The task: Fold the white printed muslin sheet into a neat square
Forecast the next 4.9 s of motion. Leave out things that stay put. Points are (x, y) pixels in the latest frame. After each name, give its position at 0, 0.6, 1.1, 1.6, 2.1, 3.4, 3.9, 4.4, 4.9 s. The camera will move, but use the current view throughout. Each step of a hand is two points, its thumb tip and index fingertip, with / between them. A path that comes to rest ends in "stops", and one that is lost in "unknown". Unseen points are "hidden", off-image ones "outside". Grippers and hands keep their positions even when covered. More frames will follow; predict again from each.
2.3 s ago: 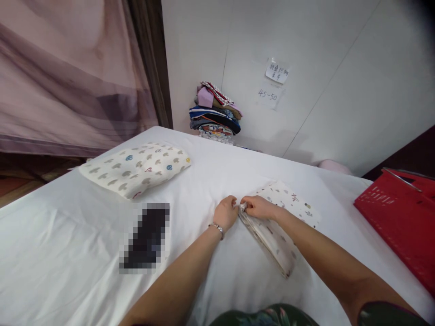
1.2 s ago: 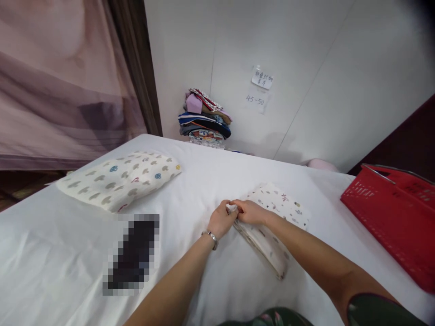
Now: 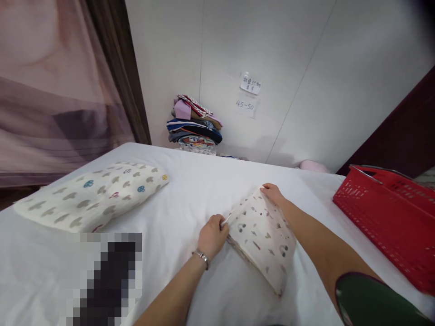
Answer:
left hand: (223, 225)/(225, 225) (223, 226)/(224, 225) (223, 226)/(225, 225) (224, 225)/(225, 224) (235, 214)/(233, 209) (238, 215)/(237, 212) (236, 215)/(235, 210) (237, 214)/(237, 207) (234, 215)/(235, 216)
right hand: (262, 188)/(261, 188) (259, 188)/(258, 188) (251, 203)/(240, 201) (252, 204)/(241, 203) (253, 207)/(246, 207) (248, 202)/(243, 205) (247, 203)/(241, 204) (247, 205)/(239, 202) (255, 192)/(253, 185)

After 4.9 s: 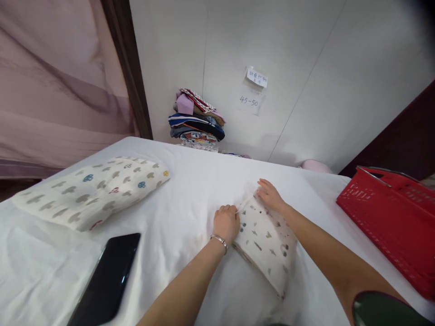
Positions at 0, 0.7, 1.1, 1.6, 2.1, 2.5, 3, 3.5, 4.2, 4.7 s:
white printed muslin sheet: (266, 237) (266, 233) (268, 233) (267, 231) (264, 229) (272, 221) (278, 231) (275, 236) (269, 234) (273, 231)
left hand: (236, 215)/(237, 215) (234, 215)/(235, 214) (235, 213)/(234, 205) (244, 209)/(234, 206) (237, 217)/(229, 212) (250, 230)/(238, 222) (261, 252)/(247, 234) (260, 261)/(251, 245) (255, 261)/(250, 253) (257, 260)/(251, 253)
right hand: (258, 191)/(256, 184) (251, 194)/(252, 188) (254, 211)/(254, 197) (303, 229)/(299, 228) (292, 217)/(289, 210) (295, 213)/(297, 207) (307, 243)/(306, 234) (253, 220)/(253, 204) unknown

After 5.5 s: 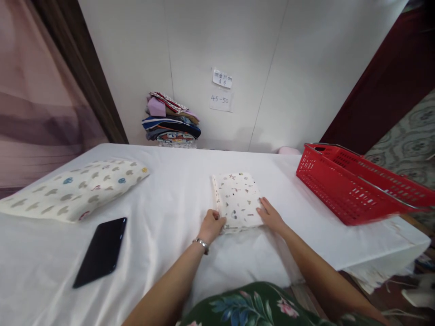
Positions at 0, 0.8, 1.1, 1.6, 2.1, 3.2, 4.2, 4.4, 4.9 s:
white printed muslin sheet: (239, 200) (235, 210) (235, 210) (237, 212) (238, 213) (236, 215) (236, 216) (236, 215) (235, 211)
left hand: (225, 218)/(218, 215) (208, 220)/(206, 212) (229, 215)/(221, 201) (226, 217)/(218, 202) (227, 218)/(219, 203) (213, 214)/(212, 208) (213, 214)/(214, 210) (213, 212)/(214, 210) (206, 218)/(206, 212)
right hand: (259, 208)/(260, 199) (259, 217)/(259, 203) (243, 192)/(246, 181) (234, 186)/(237, 177) (220, 186)/(220, 180) (214, 180)/(213, 180) (214, 182)/(213, 176) (210, 191)/(211, 183) (207, 202)/(207, 193)

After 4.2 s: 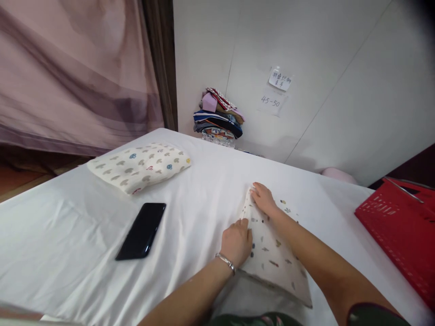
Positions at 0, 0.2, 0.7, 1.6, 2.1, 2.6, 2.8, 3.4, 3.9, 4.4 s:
white printed muslin sheet: (273, 243) (273, 242) (274, 237) (270, 235) (272, 234) (279, 232) (278, 230) (283, 233) (283, 235) (284, 240)
left hand: (248, 231)/(248, 226) (248, 229)/(248, 226) (240, 233)/(239, 225) (241, 228)/(235, 220) (251, 217)/(237, 214) (256, 222)/(244, 221) (255, 227)/(240, 218) unknown
right hand: (252, 191)/(252, 184) (246, 201)/(247, 191) (243, 214)/(243, 202) (290, 235)/(292, 218) (303, 232)/(295, 230) (301, 224)/(297, 218) (309, 229)/(307, 223) (322, 256)/(312, 243) (320, 263)/(317, 248) (319, 268)/(319, 251)

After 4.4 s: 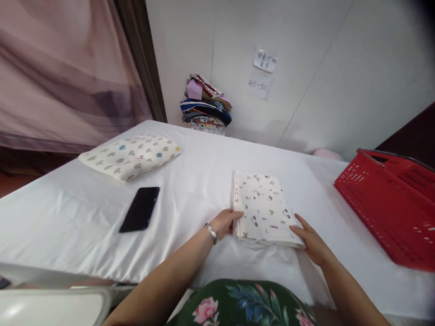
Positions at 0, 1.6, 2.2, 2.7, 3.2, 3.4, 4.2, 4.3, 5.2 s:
white printed muslin sheet: (264, 207) (257, 209) (259, 211) (259, 212) (259, 212) (258, 212) (257, 212) (254, 205) (243, 197)
left hand: (246, 214)/(244, 215) (242, 220)/(240, 216) (240, 221)/(239, 216) (239, 221)/(238, 216) (240, 222)/(238, 216) (240, 222)/(238, 216) (239, 221)/(239, 213) (233, 211)/(232, 204) (219, 195)/(216, 190)
right hand: (291, 225)/(295, 215) (240, 186)/(237, 181) (236, 177)/(231, 174) (240, 175)/(234, 174) (237, 176)/(235, 176) (233, 173)/(234, 176) (234, 169)/(240, 173) (235, 161)/(239, 165) (229, 170)/(224, 168)

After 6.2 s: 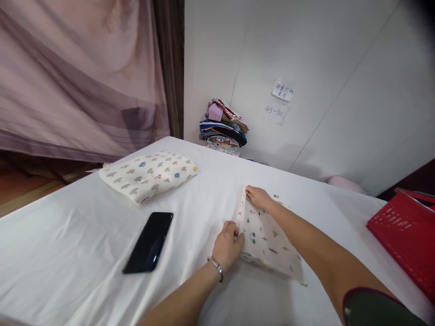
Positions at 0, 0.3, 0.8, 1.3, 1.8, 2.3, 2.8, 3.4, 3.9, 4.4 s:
white printed muslin sheet: (268, 235) (268, 235) (267, 236) (267, 235) (265, 230) (267, 226) (269, 225) (266, 226) (268, 226) (269, 229)
left hand: (239, 235)/(238, 238) (237, 236)/(238, 239) (237, 237)/(237, 239) (236, 237)/(238, 238) (236, 235)/(236, 238) (236, 234)/(236, 238) (236, 233)/(236, 237) (234, 231)/(235, 223) (234, 229)/(234, 221) (238, 234)/(238, 224)
right hand: (249, 194)/(246, 194) (247, 194)/(243, 194) (248, 190)/(243, 189) (248, 190)/(246, 184) (243, 203)/(244, 195) (239, 220)/(240, 207) (238, 235)/(235, 219) (300, 240)/(302, 231) (295, 251)/(286, 246) (294, 237)/(289, 231)

